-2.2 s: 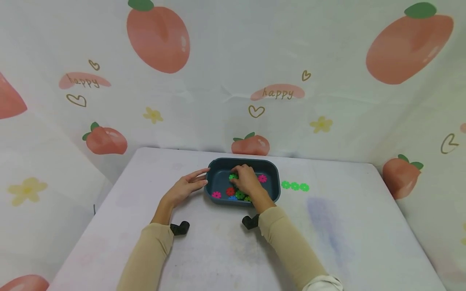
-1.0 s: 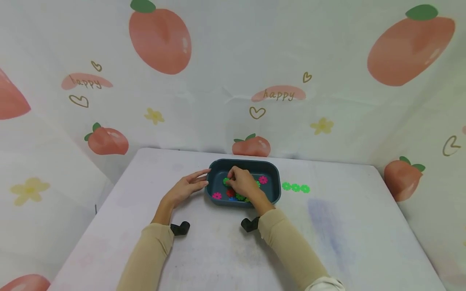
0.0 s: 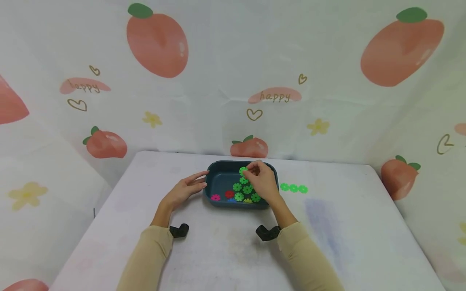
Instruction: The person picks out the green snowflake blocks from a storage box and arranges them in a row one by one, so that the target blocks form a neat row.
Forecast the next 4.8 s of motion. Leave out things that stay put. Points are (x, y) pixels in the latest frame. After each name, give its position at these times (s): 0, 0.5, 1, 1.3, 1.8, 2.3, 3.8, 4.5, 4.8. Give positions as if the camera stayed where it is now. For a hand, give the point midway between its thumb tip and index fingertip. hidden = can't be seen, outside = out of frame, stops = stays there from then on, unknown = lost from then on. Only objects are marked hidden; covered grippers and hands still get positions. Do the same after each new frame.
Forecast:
green snowflake block: (243, 171) (260, 169) (276, 168) (287, 171) (305, 180) (312, 186) hidden hidden (312, 189)
right hand: (243, 171) (260, 169) (277, 167) (289, 171) (306, 178) (315, 185) (301, 169) (276, 170) (266, 174)

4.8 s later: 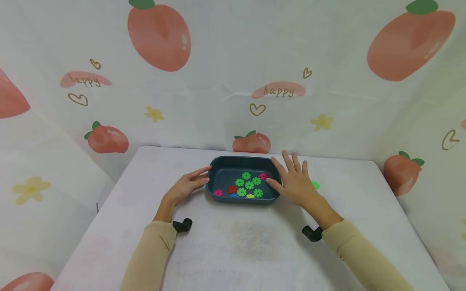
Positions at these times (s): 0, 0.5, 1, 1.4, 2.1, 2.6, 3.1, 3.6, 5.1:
green snowflake block: (242, 192) (242, 192) (242, 192) (242, 192) (241, 191) (241, 192) (239, 184) (246, 175) (290, 172)
right hand: (269, 170) (252, 174) (237, 178) (234, 182) (237, 190) (238, 194) (238, 188) (243, 176) (292, 172)

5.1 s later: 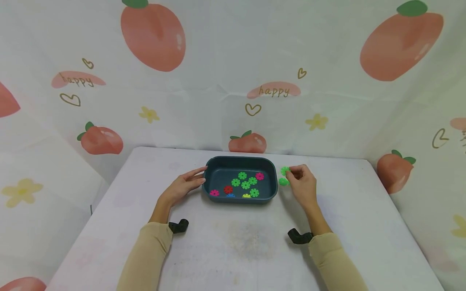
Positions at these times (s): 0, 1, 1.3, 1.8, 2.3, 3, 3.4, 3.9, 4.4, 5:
green snowflake block: (285, 171) (316, 178) (320, 182) (320, 184) (318, 186) hidden hidden (320, 186) stops
right hand: (288, 171) (320, 179) (325, 180) (323, 182) (322, 180) (305, 163) (293, 159) (275, 163) unknown

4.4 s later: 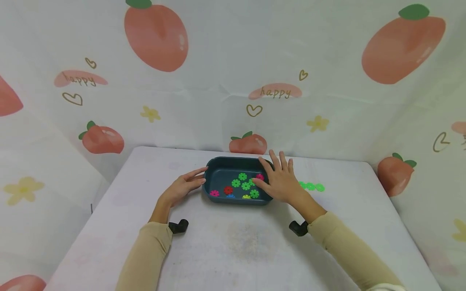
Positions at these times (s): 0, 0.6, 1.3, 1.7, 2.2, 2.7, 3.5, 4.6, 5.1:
green snowflake block: (236, 184) (236, 184) (236, 184) (236, 184) (235, 182) (236, 183) (236, 180) (257, 167) (270, 165)

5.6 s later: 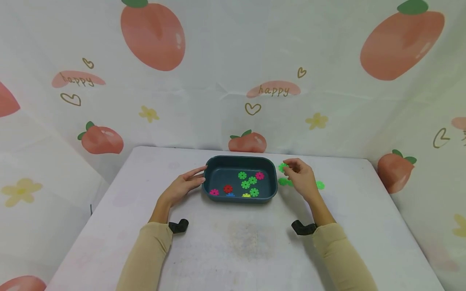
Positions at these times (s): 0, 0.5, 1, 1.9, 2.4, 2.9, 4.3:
green snowflake block: (283, 167) (298, 168) (311, 173) (330, 185) (329, 186) hidden (329, 187)
right hand: (282, 165) (297, 166) (312, 170) (334, 183) (331, 185) (329, 172) (282, 164)

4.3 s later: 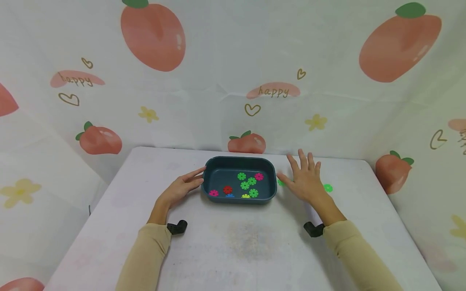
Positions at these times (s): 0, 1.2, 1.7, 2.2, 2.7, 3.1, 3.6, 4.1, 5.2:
green snowflake block: (242, 176) (242, 176) (242, 176) (242, 176) (241, 176) (240, 177) (239, 176) (245, 171) (270, 170)
right hand: (282, 165) (244, 171) (236, 175) (234, 175) (236, 175) (236, 178) (236, 176) (242, 170) (268, 169)

